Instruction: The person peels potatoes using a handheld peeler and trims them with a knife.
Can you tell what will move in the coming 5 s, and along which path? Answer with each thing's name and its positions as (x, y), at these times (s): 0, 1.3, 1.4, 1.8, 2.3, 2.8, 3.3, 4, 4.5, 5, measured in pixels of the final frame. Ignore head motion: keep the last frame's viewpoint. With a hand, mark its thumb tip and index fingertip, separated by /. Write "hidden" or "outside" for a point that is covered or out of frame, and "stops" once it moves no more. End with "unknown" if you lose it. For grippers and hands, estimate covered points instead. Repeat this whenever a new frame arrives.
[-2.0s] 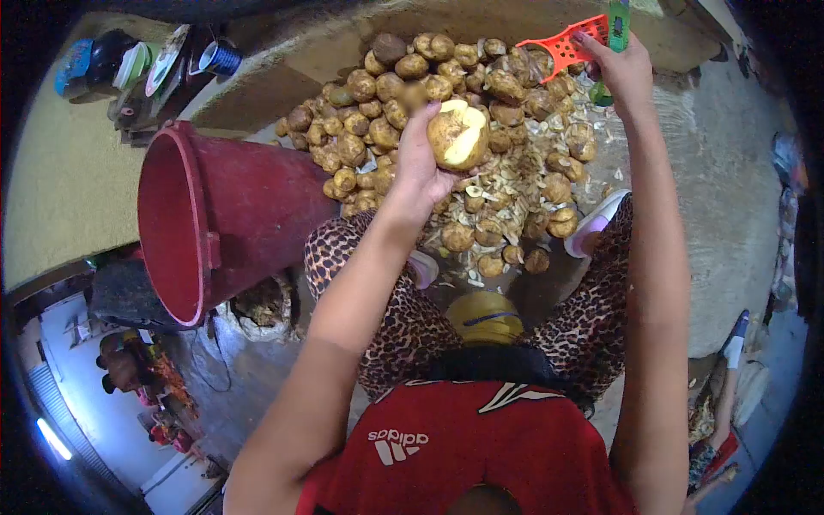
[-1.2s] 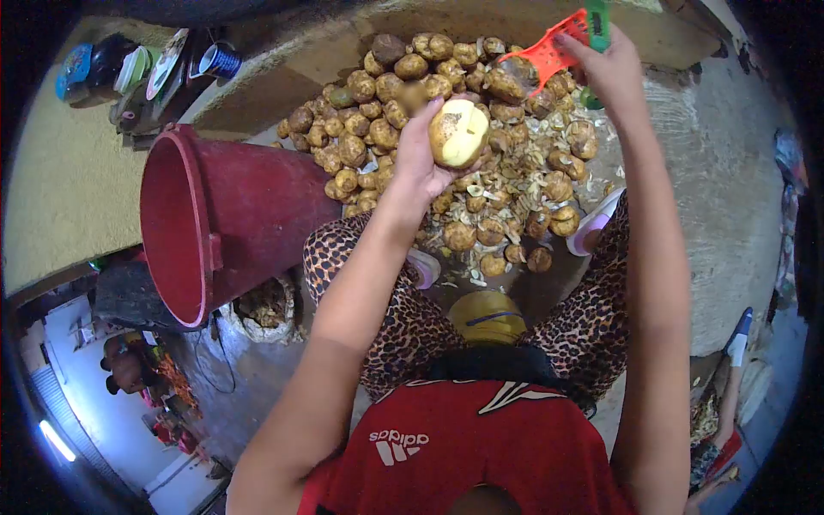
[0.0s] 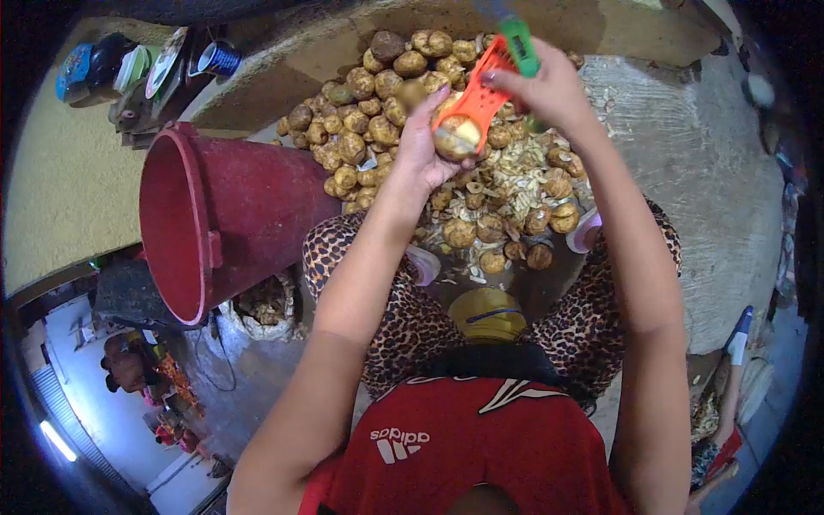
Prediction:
partly peeled potato: (457, 130) (464, 129) (462, 137) (455, 148) (456, 157) (452, 156) (453, 129) (451, 125) (459, 124) (451, 129)
orange peeler: (479, 99) (501, 80) (546, 48) (531, 68) (541, 61) (531, 78) (479, 119) (477, 108) (484, 101) (550, 46)
green-handled knife: (519, 45) (548, 36) (597, 25) (579, 32) (592, 33) (578, 41) (513, 70) (519, 61) (525, 49) (601, 26)
left hand: (439, 89)/(476, 101) (454, 93)/(478, 103) (449, 96)/(472, 106) (446, 106)/(468, 113) (448, 116)/(468, 116) (441, 115)/(462, 119) (433, 96)/(461, 100) (430, 94)/(461, 98) (438, 91)/(454, 87) (432, 94)/(451, 95)
right hand: (484, 74)/(501, 64) (509, 64)/(525, 61) (535, 45)/(548, 46) (539, 49)/(550, 46) (543, 46)/(554, 48) (541, 60)/(554, 59) (483, 103)/(498, 83) (483, 90)/(499, 80) (488, 80)/(507, 72) (556, 33)/(570, 27)

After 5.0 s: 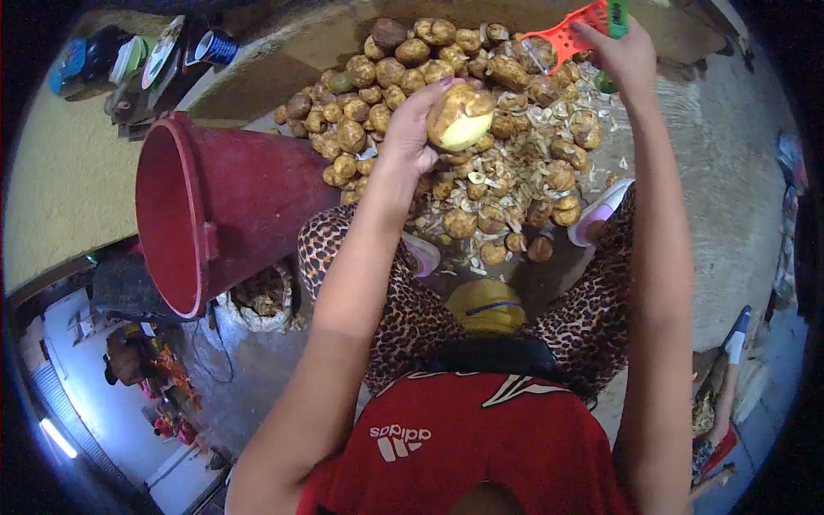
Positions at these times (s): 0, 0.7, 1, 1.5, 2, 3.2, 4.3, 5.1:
partly peeled potato: (460, 117) (457, 103) (463, 107) (453, 110) (462, 115) (463, 124) (455, 182) (466, 256)
orange peeler: (564, 36) (488, 90) (483, 93) (529, 54) (552, 40) (509, 76) (524, 141) (575, 176)
green-handled knife: (617, 19) (528, 44) (519, 49) (585, 24) (603, 22) (567, 31) (583, 105) (622, 158)
left hand: (441, 81)/(460, 82) (431, 69)/(468, 73) (437, 72)/(471, 79) (431, 76)/(462, 85) (441, 77)/(462, 80) (445, 80)/(469, 81) (430, 152)/(469, 150) (455, 226)/(480, 224)
right hand: (571, 23)/(584, 18) (492, 75)/(514, 54) (487, 78)/(508, 54) (542, 38)/(559, 37) (565, 30)/(580, 23) (517, 57)/(535, 53) (535, 129)/(546, 122) (583, 173)/(609, 155)

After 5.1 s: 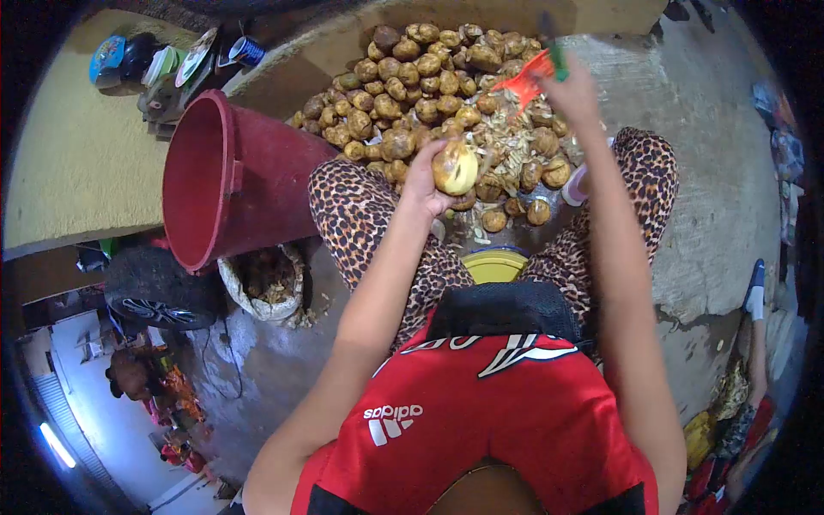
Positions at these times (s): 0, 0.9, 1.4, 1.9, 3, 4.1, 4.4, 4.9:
partly peeled potato: (455, 167) (455, 141) (453, 135) (454, 140) (452, 135) (459, 125) stops
orange peeler: (525, 81) (470, 119) (480, 97) (506, 57) (499, 65) (521, 60) (480, 106) (519, 63)
green-handled knife: (556, 58) (491, 80) (514, 59) (542, 35) (514, 61) (565, 41) (508, 64) (558, 41)
left hand: (440, 138)/(462, 140) (442, 114)/(468, 116) (432, 110)/(460, 110) (437, 112)/(460, 114) (432, 107)/(456, 109) (476, 141)/(461, 111) (490, 152)/(466, 110) (481, 156)/(461, 116)
right hand: (528, 73)/(548, 62) (472, 104)/(481, 78) (484, 84)/(497, 72) (501, 59)/(518, 44) (498, 65)/(515, 50) (530, 49)/(538, 53) (486, 90)/(495, 82) (522, 54)/(540, 53)

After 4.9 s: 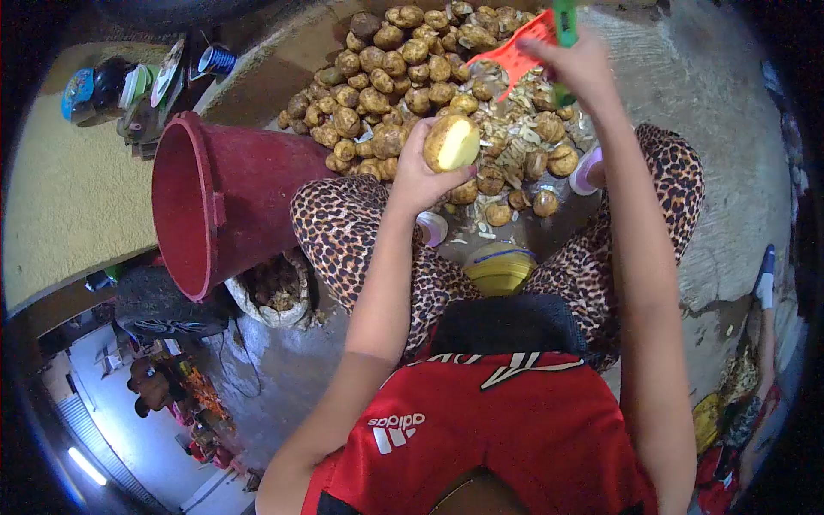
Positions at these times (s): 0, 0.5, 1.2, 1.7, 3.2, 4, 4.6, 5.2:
partly peeled potato: (451, 143) (448, 139) (454, 140) (459, 159) (434, 136) (451, 142) (431, 142) (445, 150)
orange peeler: (518, 54) (497, 71) (506, 77) (526, 57) (508, 70) (510, 82) (501, 106) (502, 71)
green-handled knife: (565, 26) (549, 36) (545, 42) (565, 27) (551, 43) (547, 46) (528, 59) (546, 35)
left hand: (477, 172)/(452, 124) (475, 170)/(442, 123) (478, 170)/(446, 122) (481, 187)/(455, 140) (461, 155)/(423, 122) (468, 166)/(437, 118) (397, 117)/(433, 117) (428, 118)/(454, 123)
right hand: (522, 44)/(543, 41) (504, 62)/(522, 60) (511, 64)/(530, 64) (528, 49)/(545, 36) (514, 63)/(540, 59) (513, 75)/(532, 67) (497, 90)/(516, 73) (514, 62)/(530, 49)

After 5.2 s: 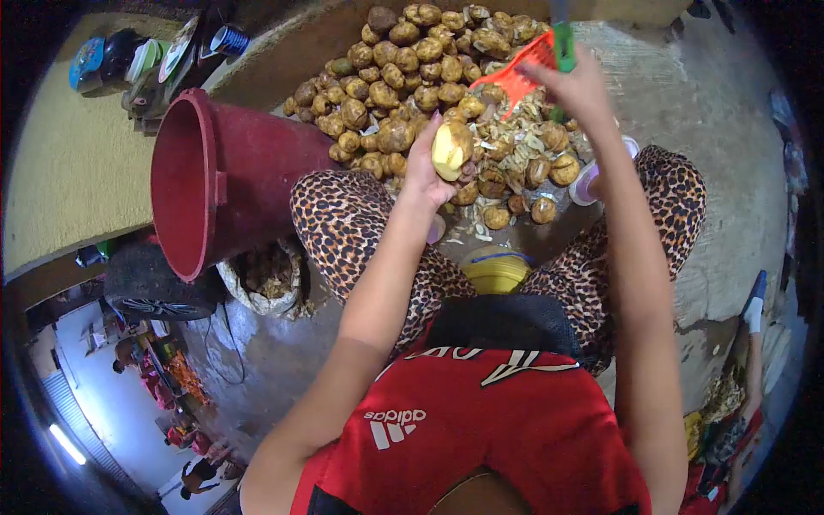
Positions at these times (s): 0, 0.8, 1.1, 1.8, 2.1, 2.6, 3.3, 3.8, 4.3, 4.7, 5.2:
partly peeled potato: (452, 149) (453, 144) (452, 144) (459, 158) (458, 170) (447, 140) (446, 139) (460, 147) (463, 152) (464, 151) (466, 142)
orange peeler: (516, 77) (526, 77) (482, 123) (503, 101) (532, 87) (482, 108) (493, 109) (518, 74) (489, 112) (520, 80) (528, 86)
green-handled knife: (563, 46) (561, 49) (518, 77) (545, 57) (560, 51) (527, 73) (540, 66) (570, 42) (527, 68) (562, 52) (573, 54)
left hand: (438, 117)/(463, 124) (435, 112)/(459, 115) (440, 109)/(467, 113) (449, 122)/(471, 122) (452, 130)/(474, 130) (419, 111)/(464, 117) (420, 111)/(461, 112) (444, 118)/(476, 124) (453, 122)/(478, 130) (445, 119)/(480, 128) (440, 111)/(482, 119)
right hand: (529, 69)/(545, 58) (530, 69)/(551, 50) (485, 113)/(502, 97) (513, 89)/(534, 80) (531, 74)/(551, 67) (484, 97)/(508, 81) (496, 99)/(515, 82) (527, 64)/(545, 52) (494, 98)/(507, 70) (534, 70)/(554, 53) (533, 72)/(553, 63)

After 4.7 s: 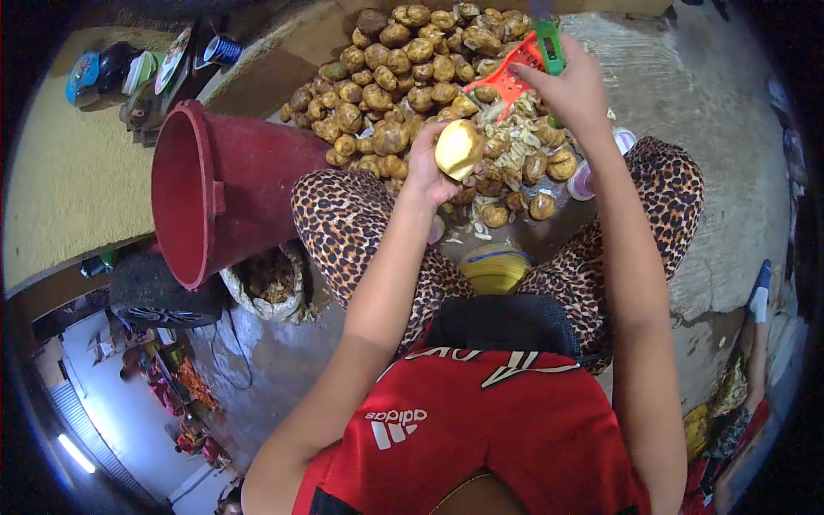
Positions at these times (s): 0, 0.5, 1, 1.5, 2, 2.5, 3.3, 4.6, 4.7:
orange peeler: (509, 77) (517, 83) (513, 72) (526, 68) (493, 107) (491, 114) (529, 75) (517, 90) (495, 121)
green-handled knife: (548, 46) (560, 48) (541, 48) (566, 40) (524, 61) (519, 62) (574, 44) (560, 54) (526, 70)
left hand: (438, 119)/(473, 127) (432, 111)/(474, 117) (435, 117)/(471, 124) (440, 117)/(469, 120) (487, 174)/(480, 128) (492, 175)/(483, 126) (483, 180)/(472, 123) (489, 172)/(465, 122) (488, 174)/(465, 125)
right hand: (522, 66)/(541, 48) (520, 68)/(541, 58) (513, 67)/(531, 46) (530, 57)/(550, 44) (496, 91)/(516, 79) (492, 99)/(508, 82) (531, 67)/(546, 60) (521, 82)/(534, 73) (499, 102)/(509, 84)

